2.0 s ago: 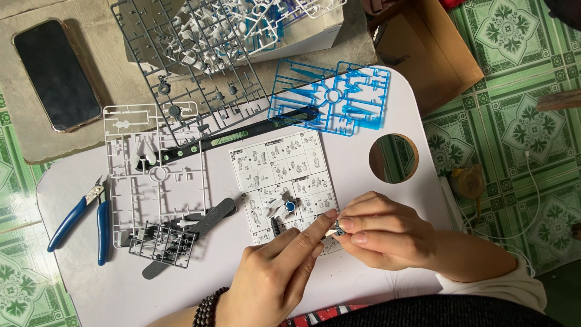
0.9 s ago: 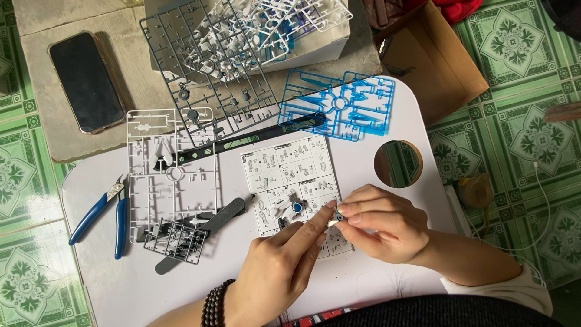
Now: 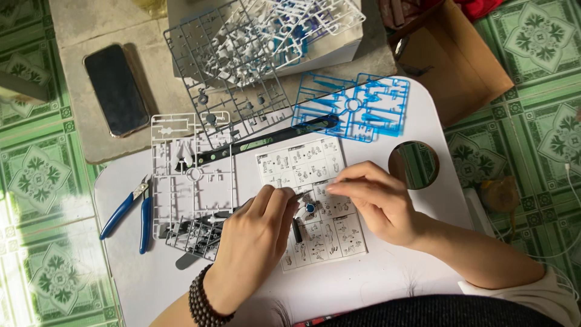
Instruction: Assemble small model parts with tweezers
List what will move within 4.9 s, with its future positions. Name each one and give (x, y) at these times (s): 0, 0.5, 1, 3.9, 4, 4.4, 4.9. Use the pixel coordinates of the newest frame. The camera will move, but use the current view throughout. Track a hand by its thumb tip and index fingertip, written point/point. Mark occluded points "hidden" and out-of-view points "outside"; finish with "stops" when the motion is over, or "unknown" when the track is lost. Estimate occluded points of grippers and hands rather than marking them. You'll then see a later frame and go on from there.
small gray and blue model part: (335, 209) (321, 206) hidden (331, 204) (325, 205) (300, 208) (306, 197)
left hand: (294, 204)/(290, 202) (303, 216)/(298, 214) (287, 203)/(282, 206) unknown
right hand: (351, 191)/(331, 188) (330, 215)/(322, 202) (327, 203)/(323, 202) (326, 214)/(323, 202) (323, 219)/(320, 209) (306, 206)/(300, 199) (310, 200)/(305, 192)

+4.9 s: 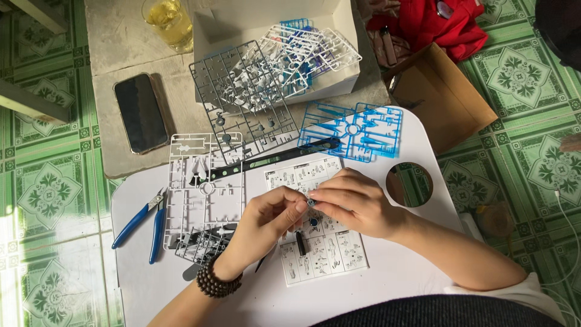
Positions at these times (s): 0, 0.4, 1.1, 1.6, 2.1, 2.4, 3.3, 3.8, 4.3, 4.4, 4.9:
small gray and blue model part: (310, 202) (319, 207) (321, 217) (338, 201) (331, 212) (333, 220) (343, 219) (347, 219) (345, 219) (344, 218) (342, 212)
slim dark metal-tipped tweezers: hidden hidden hidden hidden (280, 227) (277, 236) (316, 231) (315, 232) (314, 229) (313, 228) (312, 223)
left hand: (305, 205)/(309, 208) (314, 217)/(316, 203) (310, 224)/(313, 220) (300, 219)/(303, 213) (285, 214)/(281, 211) (286, 211)/(279, 215) (311, 239)/(314, 221) (305, 236)/(315, 216) (308, 232)/(314, 211) stops
right hand: (315, 204)/(310, 195) (323, 208)/(319, 199) (326, 220)/(322, 210) (337, 203)/(329, 196) (332, 210)/(319, 207) (335, 228)/(326, 214) (344, 226)/(345, 210) (351, 220)/(338, 211) (349, 222)/(339, 211) (348, 224)/(339, 210) (346, 217)/(336, 205)

